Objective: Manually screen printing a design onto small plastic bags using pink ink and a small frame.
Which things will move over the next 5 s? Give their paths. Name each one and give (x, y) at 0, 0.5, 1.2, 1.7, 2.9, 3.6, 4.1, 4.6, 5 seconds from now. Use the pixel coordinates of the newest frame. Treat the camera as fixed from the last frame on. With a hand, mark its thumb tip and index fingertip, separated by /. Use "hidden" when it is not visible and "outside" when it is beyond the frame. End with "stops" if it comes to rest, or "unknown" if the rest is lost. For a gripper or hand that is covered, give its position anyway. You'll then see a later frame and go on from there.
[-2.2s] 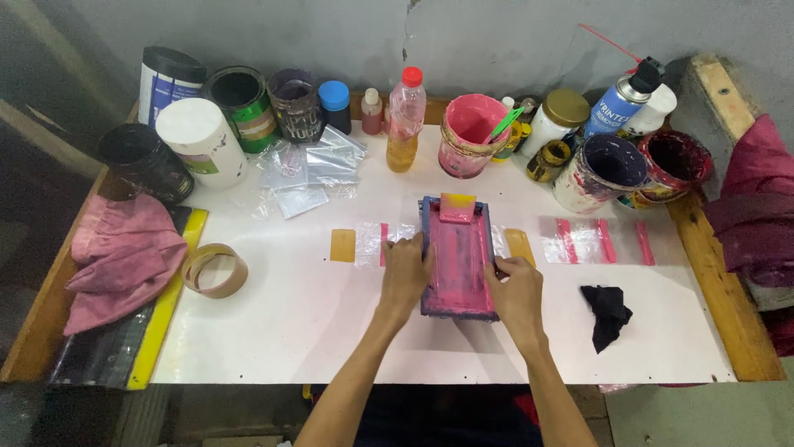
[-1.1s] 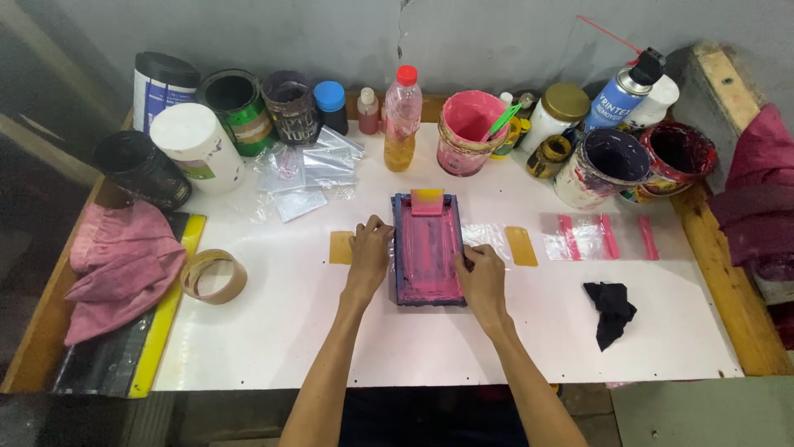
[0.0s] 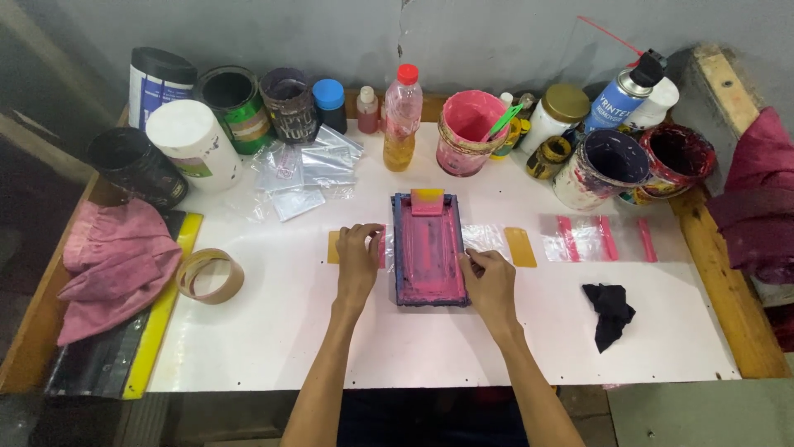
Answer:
small yellow squeegee with pink ink: (428, 201) (428, 201) (428, 201) (428, 201) (412, 221) (413, 209) (413, 212) stops
left hand: (376, 236)/(383, 230) (399, 244)/(399, 237) (390, 235)/(394, 228) (401, 243)/(402, 233) (404, 246)/(400, 237) stops
right hand: (461, 258)/(467, 252) (459, 258)/(464, 252) (459, 259)/(464, 253) (462, 257)/(466, 251) (440, 222)/(430, 223) (441, 206)/(433, 202) (439, 211)/(432, 209) (437, 209)/(429, 208) (442, 215)/(430, 215)

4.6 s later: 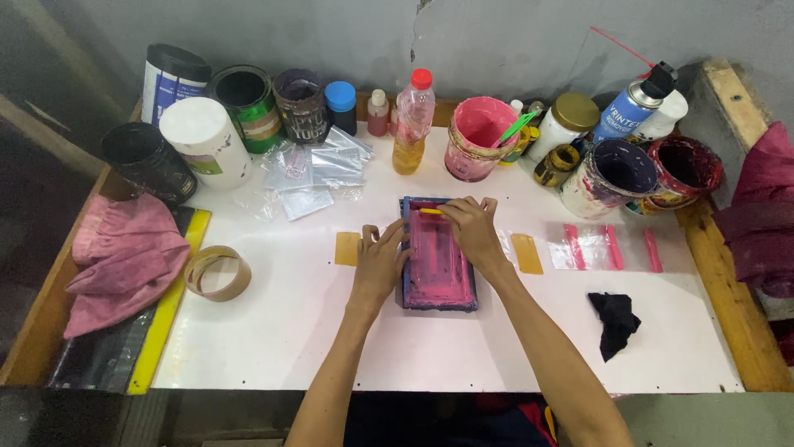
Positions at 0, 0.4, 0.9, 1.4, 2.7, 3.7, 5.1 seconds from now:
small yellow squeegee with pink ink: (433, 214) (431, 220) (432, 236) (434, 277) (432, 258) (431, 211) (442, 224)
right hand: (445, 212)/(437, 211) (450, 219)/(438, 218) (450, 238)/(437, 237) (456, 283)/(441, 279) (455, 265)/(442, 263) (448, 212)/(439, 211) (464, 229)/(448, 224)

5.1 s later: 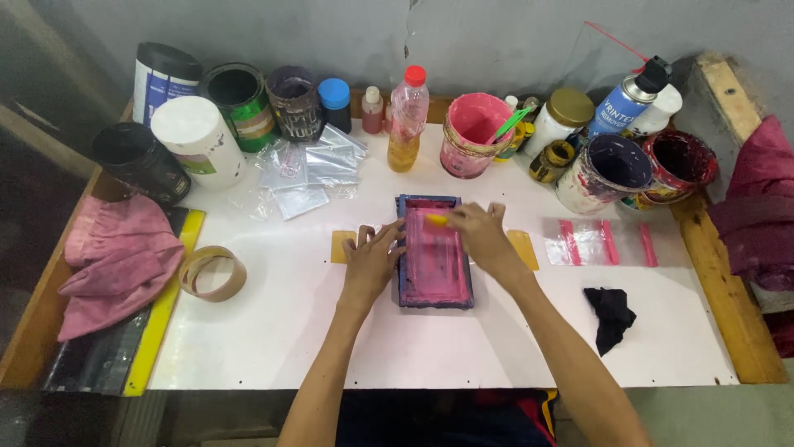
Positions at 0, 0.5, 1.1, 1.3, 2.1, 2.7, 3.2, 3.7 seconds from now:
blue screen printing frame with pink ink: (434, 252) (434, 252) (434, 254) (434, 254) (434, 252) (458, 248) (514, 251) (495, 257)
small yellow squeegee with pink ink: (438, 221) (429, 203) (446, 204) stops
left hand: (401, 248)/(405, 236) (401, 246)/(406, 240) (367, 252)/(389, 227) (337, 259)/(361, 238) (342, 262)/(364, 249) (339, 261)/(364, 248) (344, 262)/(363, 240) (464, 314)/(458, 277)
right hand: (460, 226)/(444, 221) (443, 201)/(436, 202) (472, 236)/(470, 226) (469, 266)/(470, 258) (465, 270)/(467, 267) (489, 271)/(490, 267) (550, 275)/(552, 270) (529, 276)/(528, 266)

